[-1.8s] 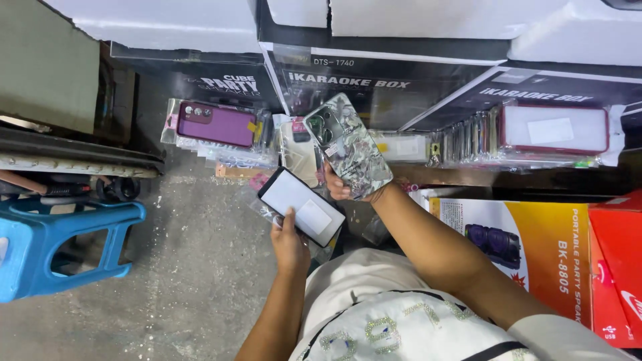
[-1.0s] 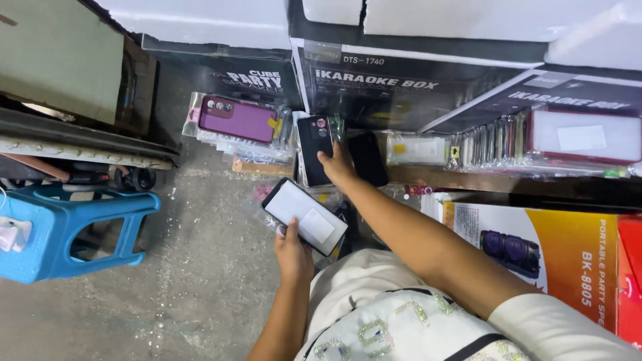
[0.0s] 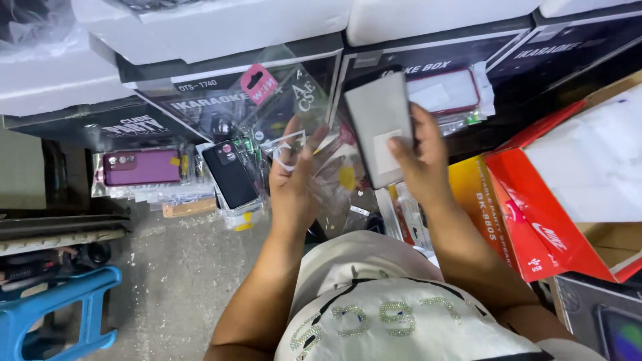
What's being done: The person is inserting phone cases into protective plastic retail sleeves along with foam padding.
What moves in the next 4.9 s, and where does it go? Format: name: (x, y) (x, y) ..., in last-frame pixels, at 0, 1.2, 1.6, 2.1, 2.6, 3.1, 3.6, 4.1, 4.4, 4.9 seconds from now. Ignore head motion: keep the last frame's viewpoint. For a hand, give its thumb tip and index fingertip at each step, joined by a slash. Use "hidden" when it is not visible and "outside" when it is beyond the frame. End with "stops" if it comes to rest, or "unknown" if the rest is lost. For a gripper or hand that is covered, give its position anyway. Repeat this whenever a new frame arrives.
black phone case with white foam insert: (381, 126) (402, 227) (400, 218) (399, 217) (412, 224) (424, 177) (397, 158) (388, 173) (393, 167) (394, 162)
clear plastic sleeve with pink tab: (299, 128) (344, 115) (346, 103) (337, 109) (320, 110) (272, 107) (257, 122) (263, 124) (277, 131) (306, 107)
left hand: (306, 152)/(297, 121) (341, 140)/(336, 114) (356, 154)/(365, 144) (358, 154)/(361, 141) (339, 143)/(339, 135) (309, 141)/(309, 125) (291, 148)/(296, 127) (298, 153)/(311, 133) (329, 154)/(322, 136) (329, 150)/(318, 137)
right hand: (389, 143)/(404, 106) (377, 185)/(379, 176) (378, 173)/(379, 159) (379, 169)/(382, 163) (386, 173)/(388, 165) (405, 168)/(403, 159) (386, 146)/(397, 141) (374, 159)/(383, 157) (378, 150)/(395, 137) (401, 225)/(398, 149)

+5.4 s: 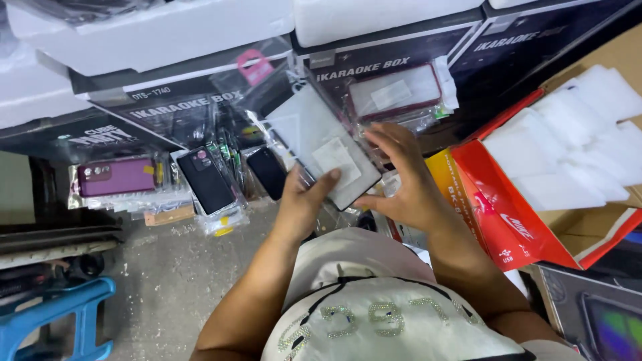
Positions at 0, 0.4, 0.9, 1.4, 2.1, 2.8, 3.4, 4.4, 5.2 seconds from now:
black phone case with white foam insert: (319, 143) (320, 138) (308, 129) (333, 139) (410, 109) (429, 102) stops
clear plastic sleeve with pink tab: (303, 128) (315, 130) (306, 123) (331, 131) (418, 107) (437, 100) stops
black silicone phone case: (268, 172) (268, 172) (268, 172) (268, 172) (268, 172) (268, 172) (267, 176) (388, 167) hidden
clear plastic sleeve with white header: hidden hidden hidden hidden hidden hidden (276, 183) (328, 168) (613, 224)
left hand: (336, 172)/(334, 155) (339, 181)/(343, 168) (325, 174)/(331, 157) (335, 179)/(348, 164) (352, 158)/(338, 132) (316, 186)/(303, 171) (285, 207)/(269, 209) (346, 222)/(357, 201) (576, 206)/(624, 243)
right hand: (355, 204)/(368, 137) (348, 200)/(356, 149) (363, 211)/(354, 195) (351, 188)/(358, 174) (417, 121)/(421, 124) (351, 157)/(348, 168) (296, 196)/(303, 190) (375, 226)/(378, 216) outside

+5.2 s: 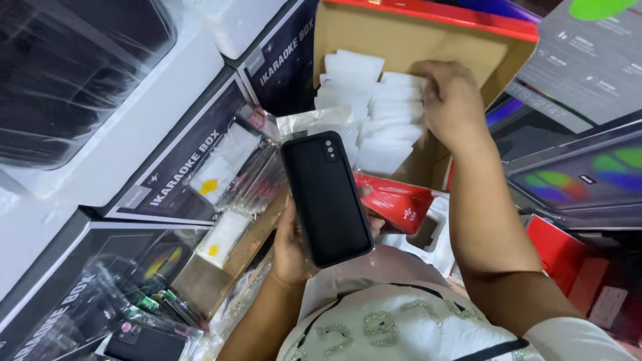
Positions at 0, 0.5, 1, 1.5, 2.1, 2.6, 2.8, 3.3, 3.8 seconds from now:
black silicone phone case: (327, 199) (344, 194) (346, 205) (321, 194) (338, 200) (302, 193) (281, 192) (300, 269) (289, 243)
clear plastic sleeve with white header: (324, 180) (335, 180) (336, 187) (317, 167) (338, 166) (300, 165) (273, 163) (166, 182) (169, 187)
white foam pad with label: (403, 81) (403, 81) (421, 117) (375, 285) (319, 260) (282, 232) (260, 236) (250, 323) (210, 319)
left hand: (284, 195)/(350, 181) (304, 192)/(364, 180) (306, 199)/(359, 178) (291, 186)/(340, 164) (304, 190)/(347, 174) (272, 192)/(320, 166) (270, 200)/(309, 168) (132, 235)/(130, 182) (217, 211)/(227, 172)
right hand: (427, 81)/(423, 71) (418, 102)/(413, 94) (413, 103)/(410, 87) (411, 239)/(410, 235) (367, 239)/(353, 234) (362, 215)/(360, 188) (319, 242)/(314, 182) (364, 278)/(322, 251) (350, 256)/(317, 228)

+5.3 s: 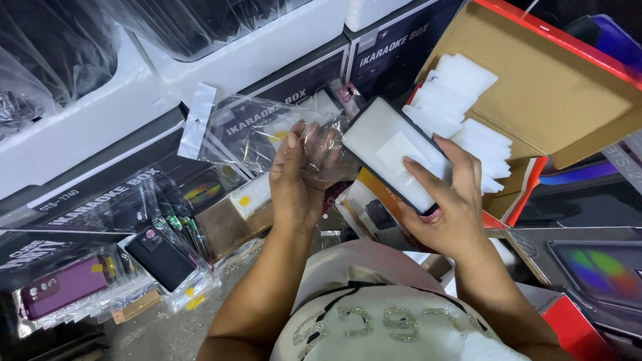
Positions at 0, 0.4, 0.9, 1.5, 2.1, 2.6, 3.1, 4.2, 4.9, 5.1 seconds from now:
black silicone phone case: (399, 155) (382, 170) (389, 167) (388, 164) (388, 164) (393, 174) (362, 168) (233, 210) (220, 191) (214, 186)
clear plastic sleeve with white header: (269, 135) (250, 129) (239, 124) (234, 129) (247, 111) (250, 88) (251, 107) (188, 175) (214, 186) (209, 181)
white foam pad with label: (399, 155) (382, 170) (389, 167) (388, 164) (388, 164) (393, 174) (362, 168) (233, 210) (220, 191) (214, 186)
left hand: (290, 139)/(304, 126) (287, 137)/(295, 114) (280, 145)/(294, 109) (276, 143)/(297, 113) (313, 156)/(306, 112) (345, 160)/(317, 113) (328, 157)/(324, 130) (244, 223)/(247, 201) (253, 237)/(263, 214) (249, 235)/(258, 217)
right hand: (405, 203)/(406, 162) (398, 214)/(392, 174) (398, 212)/(396, 172) (399, 212)/(395, 172) (399, 211)/(397, 171) (407, 215)/(402, 177) (375, 214)/(378, 173) (281, 250)/(254, 199) (267, 235)/(235, 194) (259, 233)/(229, 199)

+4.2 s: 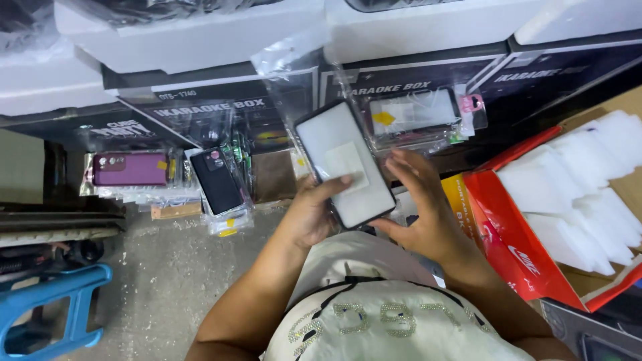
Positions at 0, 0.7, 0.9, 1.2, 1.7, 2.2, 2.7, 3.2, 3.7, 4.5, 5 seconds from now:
black silicone phone case: (345, 164) (339, 141) (332, 132) (299, 118) (292, 117) (284, 113) (290, 109) (290, 109) (314, 121) (322, 188) (327, 160)
clear plastic sleeve with white header: (316, 110) (337, 133) (330, 125) (298, 114) (292, 117) (283, 113) (289, 105) (289, 105) (313, 112) (326, 188) (331, 159)
white foam pad with label: (345, 164) (339, 141) (332, 132) (299, 118) (292, 117) (284, 113) (290, 109) (290, 109) (314, 121) (322, 188) (327, 160)
left hand: (345, 181)/(352, 162) (347, 198)/(362, 181) (339, 194)/(351, 181) (310, 174)/(317, 159) (304, 176)/(299, 151) (281, 168)/(252, 135) (284, 162)/(279, 170) (280, 154)/(278, 169) (288, 169)/(274, 149) (299, 201)/(295, 194) (312, 184)/(307, 163)
right hand: (371, 225)/(388, 167) (359, 203)/(363, 151) (350, 196)/(349, 153) (321, 180)/(315, 140) (348, 204)/(328, 162) (323, 163)/(329, 158) (332, 148)/(334, 145) (329, 134)/(338, 139) (346, 166)/(336, 159) (334, 198)/(332, 201) (342, 176)/(341, 174)

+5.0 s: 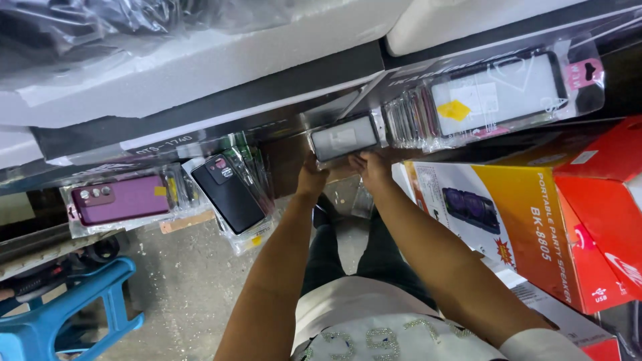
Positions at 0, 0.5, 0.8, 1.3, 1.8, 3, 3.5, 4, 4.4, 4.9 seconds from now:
left hand: (328, 169)/(320, 145) (337, 168)/(330, 152) (399, 172)/(402, 157) outside outside outside outside outside outside outside
right hand: (361, 152)/(360, 149) (372, 160)/(370, 151) (436, 177)/(432, 159) outside outside outside outside outside outside outside

